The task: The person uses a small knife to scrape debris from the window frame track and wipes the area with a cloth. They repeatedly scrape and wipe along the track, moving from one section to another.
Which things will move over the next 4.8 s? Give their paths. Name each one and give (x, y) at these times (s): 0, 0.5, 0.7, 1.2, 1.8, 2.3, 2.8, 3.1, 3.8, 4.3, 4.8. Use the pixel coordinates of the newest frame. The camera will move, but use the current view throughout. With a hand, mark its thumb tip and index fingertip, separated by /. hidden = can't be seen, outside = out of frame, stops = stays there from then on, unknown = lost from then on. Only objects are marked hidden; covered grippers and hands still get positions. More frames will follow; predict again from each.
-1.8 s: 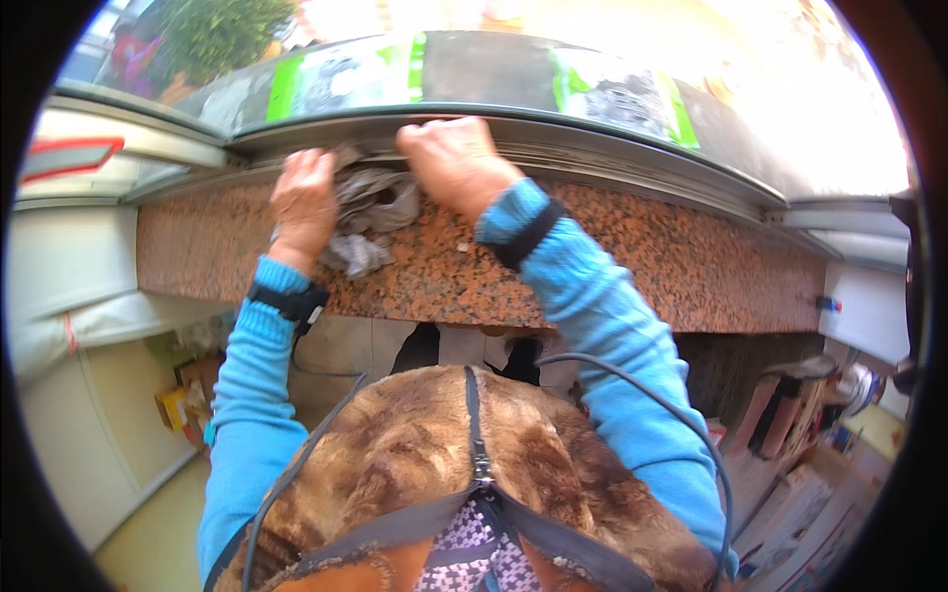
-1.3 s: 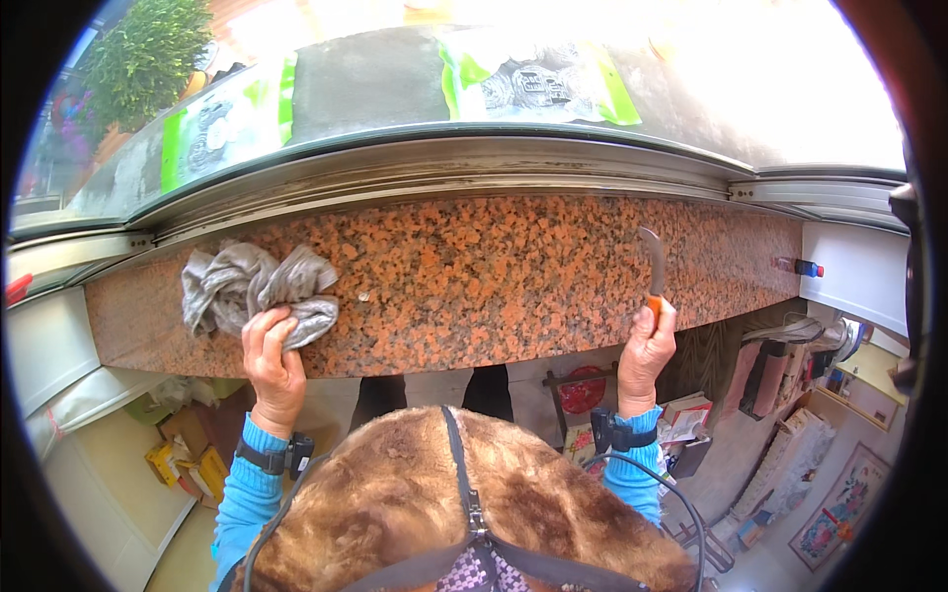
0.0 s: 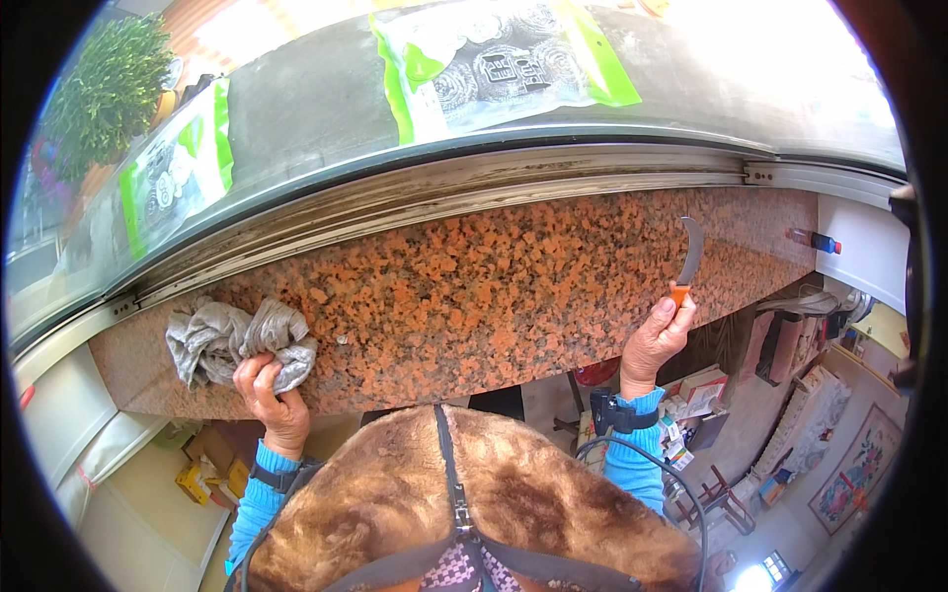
small curved knife with orange handle: (686, 278) (642, 224) (632, 206) (576, 211) (543, 211) (419, 220) (377, 285) (376, 240) (309, 238) (293, 243) (323, 249)
left hand: (278, 374)/(277, 365) (282, 372)/(279, 360) (281, 372)/(279, 360) (280, 374)/(279, 360) (282, 374)/(279, 360) (292, 372)/(288, 357) (294, 364)/(288, 350) (301, 363)/(292, 349) (303, 368)/(296, 352) unknown
right hand: (669, 298)/(672, 286) (662, 255)/(656, 225) (664, 227)/(649, 191) (621, 233)/(598, 197) (597, 238)/(571, 203) (488, 245)/(434, 208) (421, 302)/(385, 276) (428, 261)/(393, 245) (354, 244)/(315, 236) (358, 247)/(316, 234) (364, 255)/(317, 240)

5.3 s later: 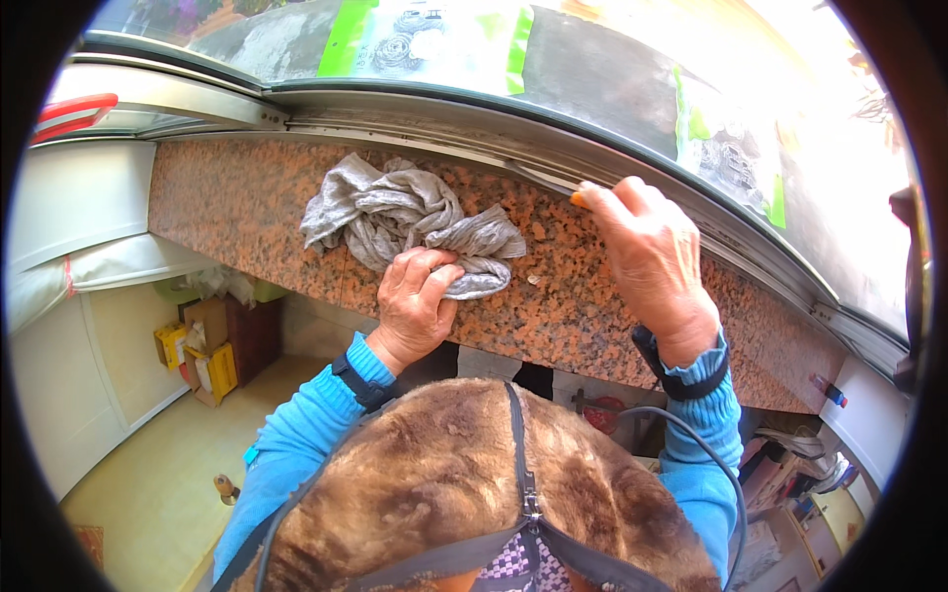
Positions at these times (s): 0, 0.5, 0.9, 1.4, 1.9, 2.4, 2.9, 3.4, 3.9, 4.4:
grey cloth rag: (410, 222) (410, 222) (412, 221) (432, 250) (505, 302) (587, 324) (552, 317) (567, 331) (454, 312) (482, 329)
small curved knife with orange handle: (567, 194) (604, 198) (631, 207) (700, 335) (698, 393) (668, 364) (681, 370) (671, 396) (626, 378) (626, 364)
left hand: (443, 290)/(459, 269) (442, 289)/(457, 270) (444, 285)/(458, 266) (527, 278)/(555, 243) (678, 291)/(665, 277) (670, 303)/(669, 301) (643, 312)/(652, 297) (658, 316)/(662, 306) (631, 337)/(630, 334) (663, 353)/(670, 326)
right hand: (623, 225)/(600, 203) (645, 230)/(630, 207) (660, 247)/(657, 227) (699, 364)/(708, 344) (688, 418)/(700, 400) (658, 392)/(661, 378) (669, 396)/(670, 383) (663, 403)/(677, 393) (628, 398)/(645, 388) (624, 381)/(642, 378)

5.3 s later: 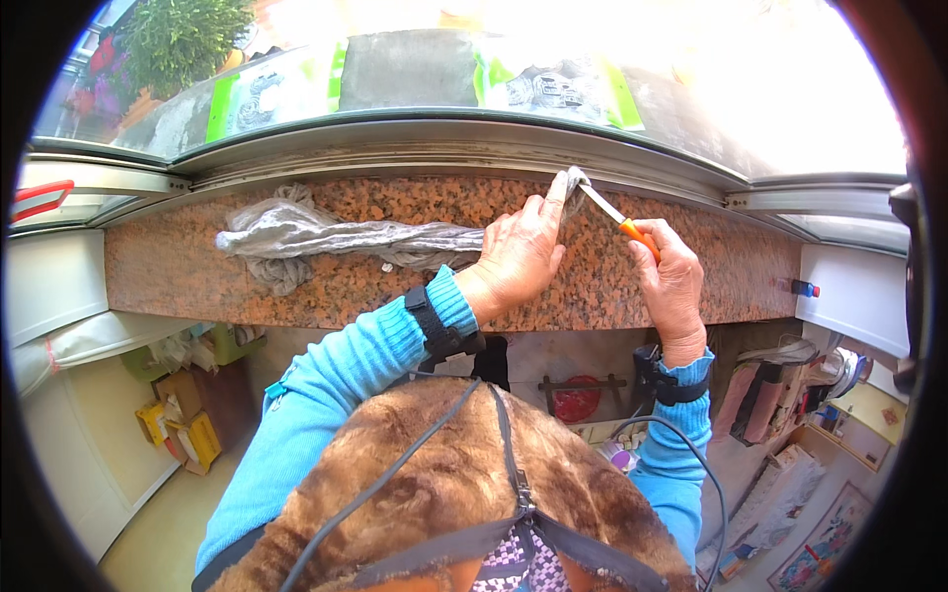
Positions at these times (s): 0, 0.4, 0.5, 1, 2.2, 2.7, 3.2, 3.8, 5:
grey cloth rag: (378, 238) (371, 239) (367, 240) (336, 239) (342, 244) (336, 243) (321, 244) (309, 245) (302, 245)
small curved knife with orange handle: (618, 218) (616, 194) (610, 192) (525, 176) (567, 184) (532, 177) (484, 170) (468, 168) (454, 170)
left hand: (557, 252)/(558, 171) (547, 242)/(550, 175) (541, 242)/(543, 176) (471, 237)/(465, 176) (491, 241)/(492, 177) (475, 239)/(470, 176) (440, 239)/(426, 177) (426, 241)/(408, 176) (405, 244)/(384, 183)
right hand: (634, 243)/(637, 228) (640, 209)/(641, 198) (636, 206)/(637, 195) (557, 190)/(565, 179) (588, 199)/(586, 183) (557, 192)/(553, 179) (516, 185)/(512, 168) (500, 182)/(498, 167) (472, 184)/(468, 169)

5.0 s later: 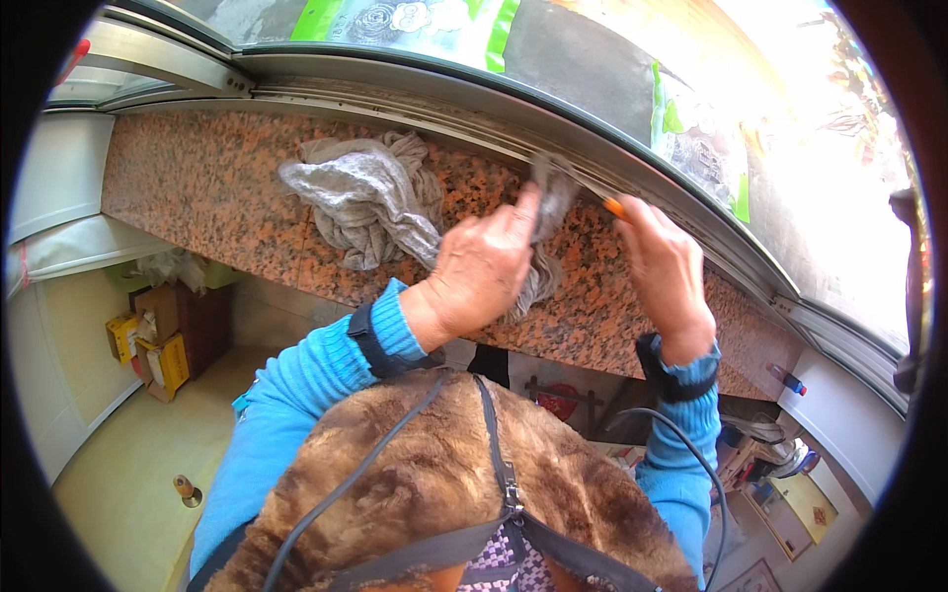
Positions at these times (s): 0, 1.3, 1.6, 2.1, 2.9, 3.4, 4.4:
grey cloth rag: (393, 212) (404, 227) (407, 221) (444, 227) (448, 200) (452, 202) (482, 245)
small curved knife with orange handle: (601, 198) (573, 177) (557, 179) (648, 230) (535, 183) (641, 251) (658, 259)
left hand: (515, 250)/(521, 178) (362, 247)/(355, 211) (359, 248)/(358, 215) (357, 252)/(349, 215) (354, 247)/(338, 206) (403, 239)/(395, 197) (645, 267)/(644, 263)
right hand: (616, 222)/(616, 205) (594, 204)/(595, 188) (586, 207)/(585, 190) (659, 252)/(658, 230) (566, 211)/(568, 197) (636, 278)/(635, 259) (633, 299)/(641, 285)

